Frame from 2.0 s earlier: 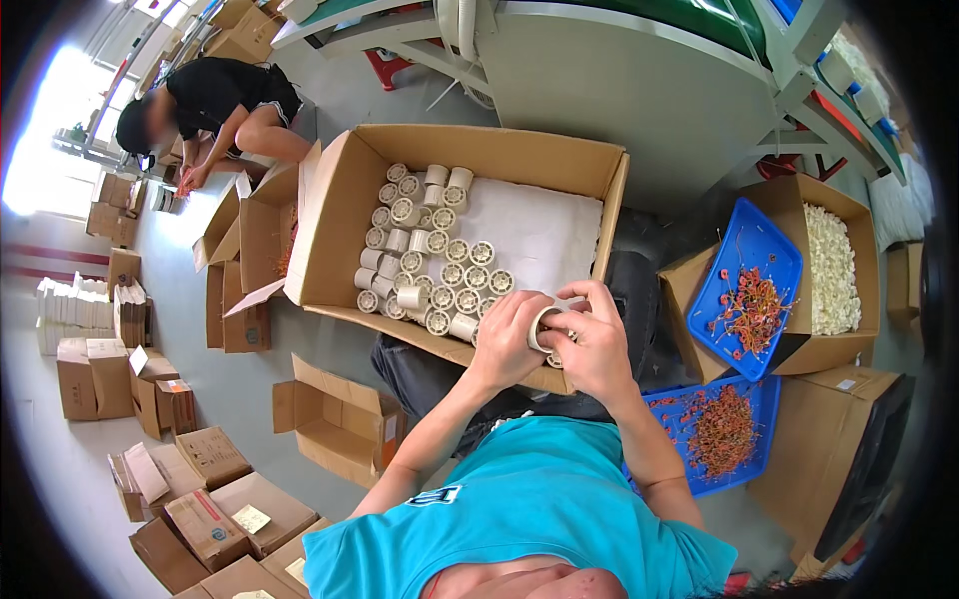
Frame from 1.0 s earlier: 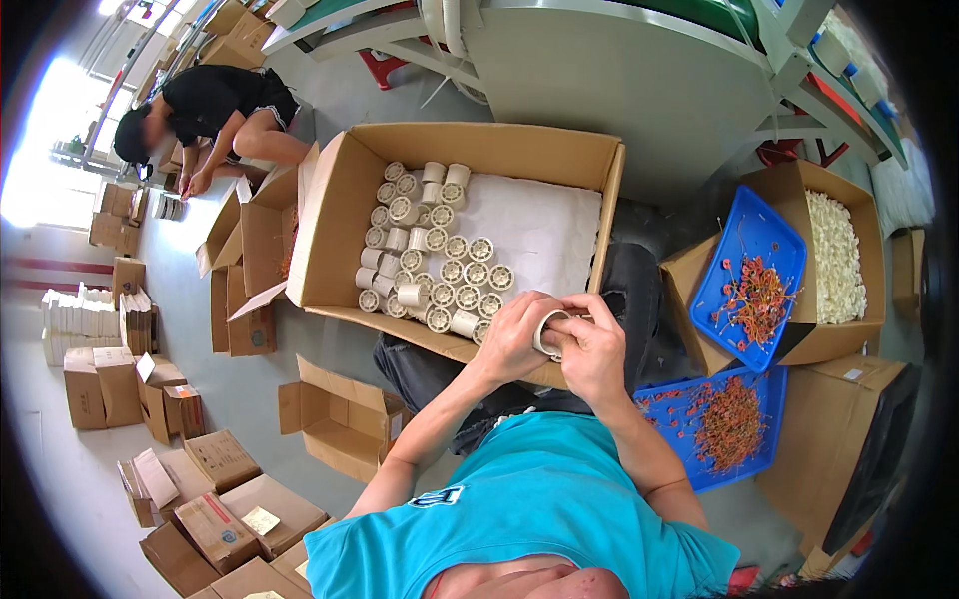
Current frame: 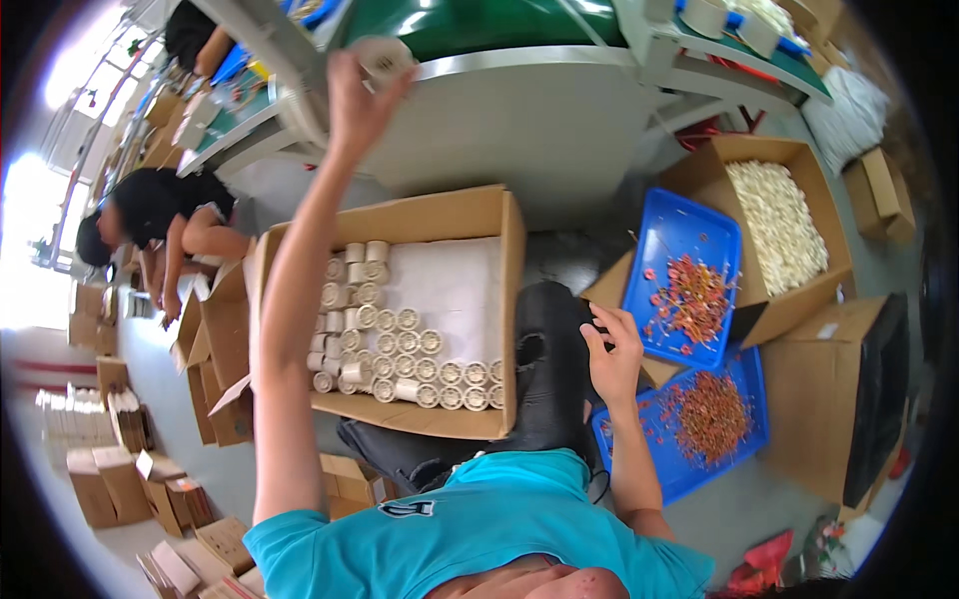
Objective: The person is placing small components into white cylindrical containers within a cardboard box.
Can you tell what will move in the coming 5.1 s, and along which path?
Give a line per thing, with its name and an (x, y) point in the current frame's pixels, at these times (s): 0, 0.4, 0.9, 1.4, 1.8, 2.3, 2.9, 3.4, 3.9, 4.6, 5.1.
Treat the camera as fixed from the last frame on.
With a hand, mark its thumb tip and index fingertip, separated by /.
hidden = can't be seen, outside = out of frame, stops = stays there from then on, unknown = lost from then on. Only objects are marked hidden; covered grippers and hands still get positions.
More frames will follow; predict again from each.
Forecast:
white plastic cylinder: (381, 63) (348, 10) hidden hidden hidden hidden hidden hidden hidden hidden hidden
white plastic cylinder: hidden hidden hidden hidden (397, 281) (448, 401) (430, 380) (436, 386) (448, 384) (448, 392) (460, 393)
small red component with orange wire: hidden hidden hidden (623, 333) (546, 350) (480, 380) (500, 357) (470, 382) (448, 380) hidden hidden
left hand: (416, 78)/(383, 43) outside (421, 259)/(414, 235) (437, 317)/(420, 305) (406, 298)/(391, 277) (457, 407)/(432, 378) (455, 383)/(420, 356) (458, 384)/(426, 364) (468, 389)/(443, 357) (473, 395)/(452, 368) (475, 398)/(463, 369)
right hand: (587, 328)/(592, 308) (651, 303)/(655, 291) (671, 283)/(680, 278) (634, 326)/(638, 317) (552, 354)/(551, 334) (485, 382)/(475, 370) (512, 354)/(514, 334) (475, 386)/(472, 370) (455, 391)/(450, 375) (450, 396)/(443, 385) (457, 395)/(449, 385)

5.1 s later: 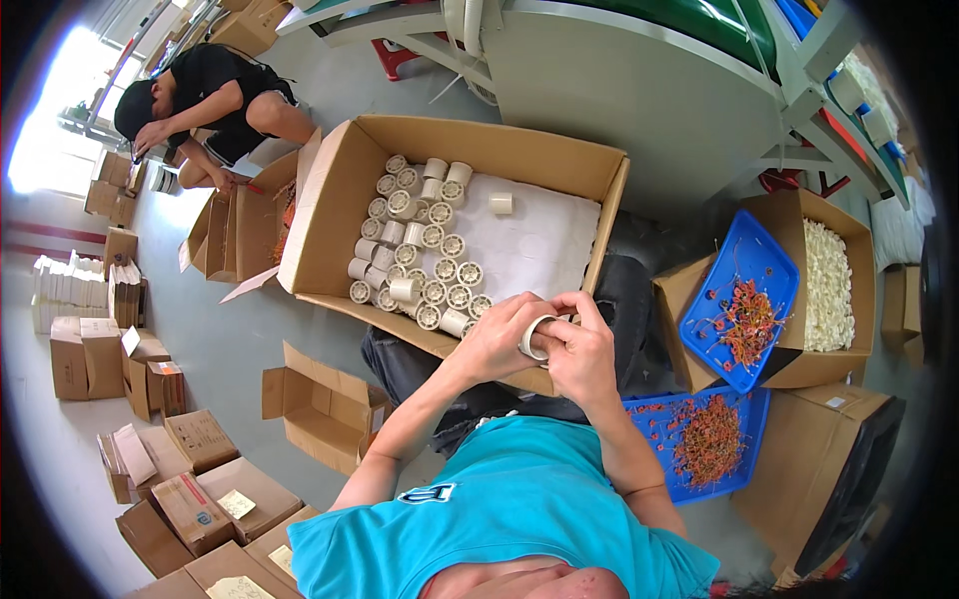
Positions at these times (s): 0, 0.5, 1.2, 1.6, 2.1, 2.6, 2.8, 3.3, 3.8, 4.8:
white plastic cylinder: (538, 337) (562, 297) (580, 25) outside outside outside outside outside outside hidden
white plastic cylinder: (501, 204) (501, 204) (501, 204) (501, 204) (508, 202) (515, 201) (518, 200) (526, 345) (512, 344) (517, 314)
small red component with orange wire: hidden hidden hidden hidden hidden hidden hidden (565, 329) (583, 315) (558, 325)
left hand: (548, 346)/(553, 312) (568, 319)/(574, 276) outside (404, 142)/(399, 122) (681, 142)/(691, 140) (524, 212)/(522, 192) (534, 212)/(522, 185) (554, 366)/(543, 328) (545, 365)/(530, 327) (525, 320)/(513, 281)
right hand: (537, 337)/(533, 326) (585, 313)/(588, 291) (688, 315)/(693, 304) (707, 280)/(711, 264) (754, 322)/(758, 306) (745, 305)/(748, 292) (718, 304)/(723, 289) (567, 330)/(560, 322) (587, 316)/(586, 305) (572, 333)/(570, 318)

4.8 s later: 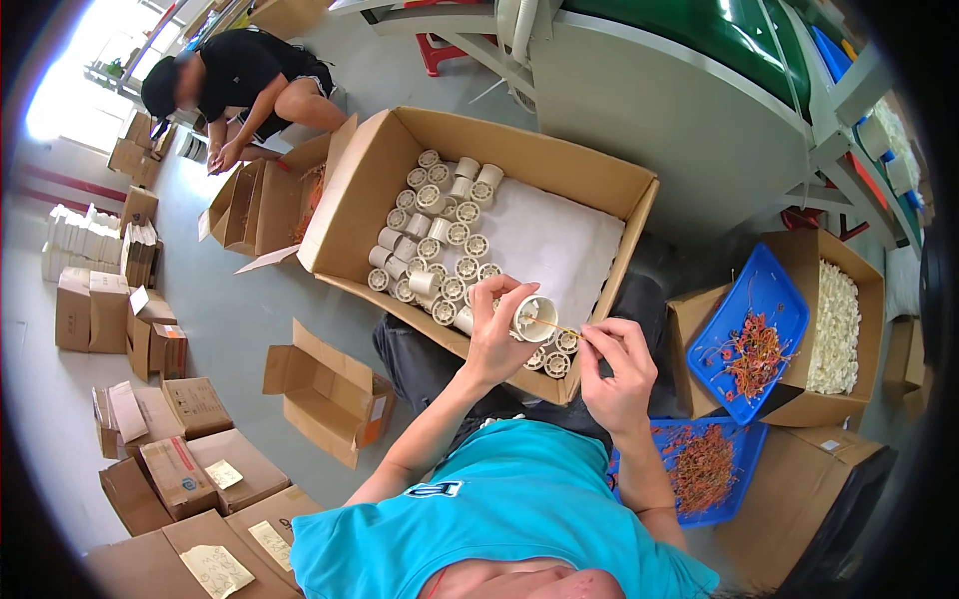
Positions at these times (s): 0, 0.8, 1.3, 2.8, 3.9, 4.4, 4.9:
white plastic cylinder: (535, 317) (555, 333) (552, 335) (610, 289) outside outside hidden
white plastic cylinder: (482, 193) (482, 193) (482, 193) (482, 193) hidden hidden (514, 199)
small red component with orange wire: (574, 332) hidden hidden (597, 285) hidden hidden hidden
small red component with orange wire: hidden hidden hidden hidden (794, 366) (710, 356) (635, 316)
left hand: (541, 326)/(535, 286) (557, 337)/(555, 309) (562, 341)/(558, 309) (595, 306)/(607, 262) (545, 173)/(547, 149) (491, 200)/(489, 187) (525, 220)/(516, 190)
right hand: (586, 342)/(587, 327) (547, 340)/(550, 325) (555, 340)/(554, 328) (620, 315)/(623, 292) (793, 369)/(802, 365) (721, 357)/(729, 344) (648, 326)/(649, 304)

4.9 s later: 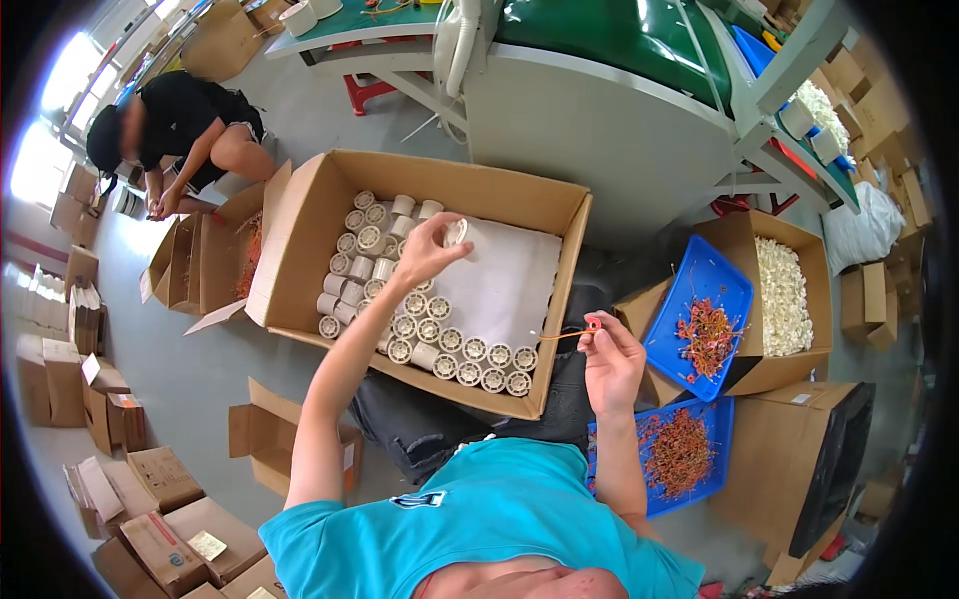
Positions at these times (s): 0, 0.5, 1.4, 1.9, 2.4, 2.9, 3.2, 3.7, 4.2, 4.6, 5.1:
white plastic cylinder: (453, 232) (469, 383) (469, 348) (476, 354) (493, 362) (492, 363) (490, 365) (494, 366) (506, 348) (531, 214) outside
small red component with orange wire: (587, 325) (539, 327) (533, 362) (516, 362) hidden hidden hidden hidden hidden hidden hidden
left hand: (465, 252)/(453, 223) (497, 400)/(489, 363) (488, 337)/(467, 319) (493, 341)/(473, 325) (496, 358)/(493, 334) (496, 362)/(497, 338) (497, 364)/(498, 339) (503, 363)/(506, 339) (502, 350)/(512, 324) (550, 234)/(529, 184) outside
right hand: (601, 332)/(599, 312) (549, 332)/(540, 317) (543, 370)/(545, 355) (528, 367)/(530, 351) (495, 365)/(494, 350) (492, 368)/(489, 354) (494, 368)/(489, 355) (494, 363)/(494, 350) (505, 347)/(501, 334) (602, 318)/(609, 297) (671, 335)/(676, 324)

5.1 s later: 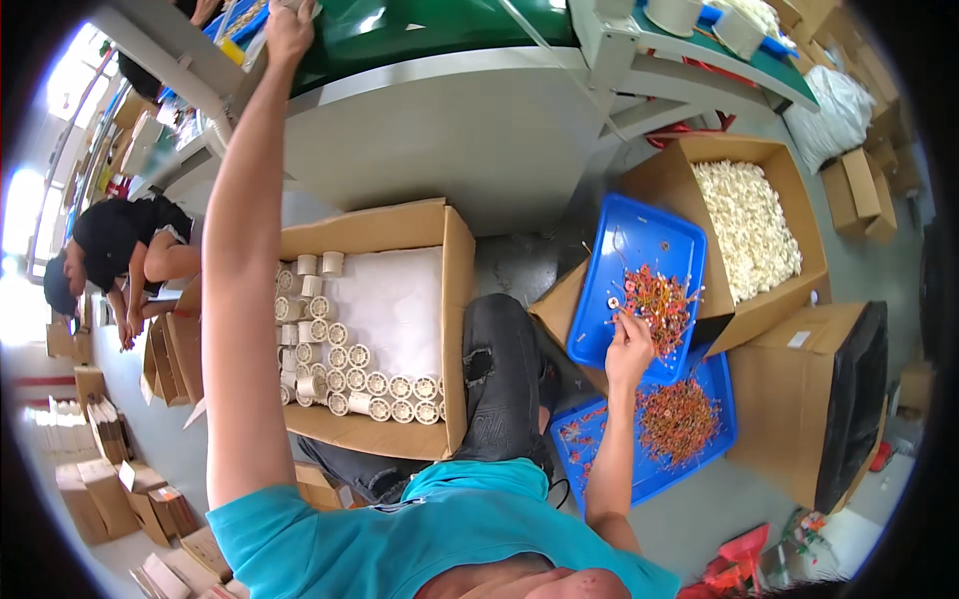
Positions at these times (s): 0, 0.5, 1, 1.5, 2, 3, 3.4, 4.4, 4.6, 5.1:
white plastic cylinder: (300, 7) (381, 12) (381, 12) (381, 12) (381, 12) hidden hidden hidden hidden hidden
white plastic cylinder: (333, 264) (344, 275) (356, 286) (367, 296) (417, 390) (425, 421) (423, 384) (441, 392) (439, 395) (447, 393)
small red component with orange wire: hidden hidden hidden hidden hidden (502, 377) (475, 384) hidden hidden hidden
left hand: (337, 20)/(329, 19) (386, 218)/(381, 204) (407, 265)/(387, 257) (399, 288)/(392, 270) (442, 392)/(454, 362) (456, 448)/(464, 410) (460, 388)/(444, 362) (460, 396)/(457, 368) stops
right hand: (633, 338)/(638, 325) (642, 312)/(645, 303) (668, 326)/(675, 315) (702, 322)/(712, 306) (664, 343)/(669, 328) (513, 372)/(514, 358) (487, 385)/(487, 373) (445, 394)/(442, 381) stops

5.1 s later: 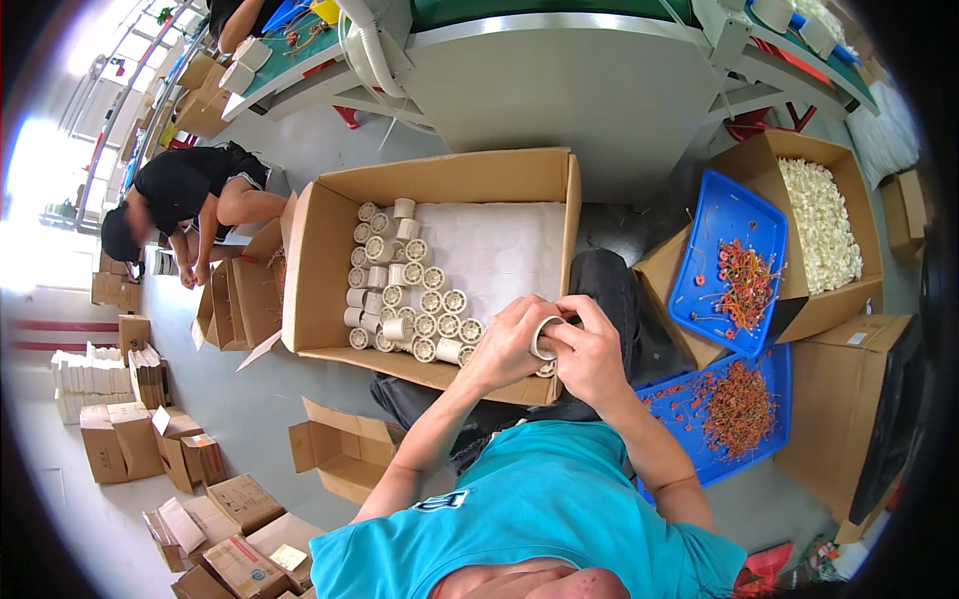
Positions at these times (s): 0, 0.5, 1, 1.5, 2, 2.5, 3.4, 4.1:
white plastic cylinder: (547, 337) (549, 335) (487, 33) outside outside outside hidden hidden
white plastic cylinder: (415, 250) (415, 250) hidden hidden hidden hidden (490, 356) (502, 344)
small red component with orange wire: hidden hidden hidden hidden (714, 292) (680, 295) (539, 327) (545, 323)
left hand: (551, 346)/(556, 314) (556, 341)/(560, 311) (523, 54)/(489, 15) outside (438, 242)/(426, 229) (429, 247)/(424, 244) (524, 392)/(530, 359) (538, 352)/(517, 326)
right hand: (547, 340)/(543, 326) (549, 338)/(546, 323) (695, 283)/(699, 274) (695, 289)/(703, 282) (702, 292)/(709, 279) (679, 289)/(684, 276) (546, 330)/(537, 317) (557, 323)/(563, 310)

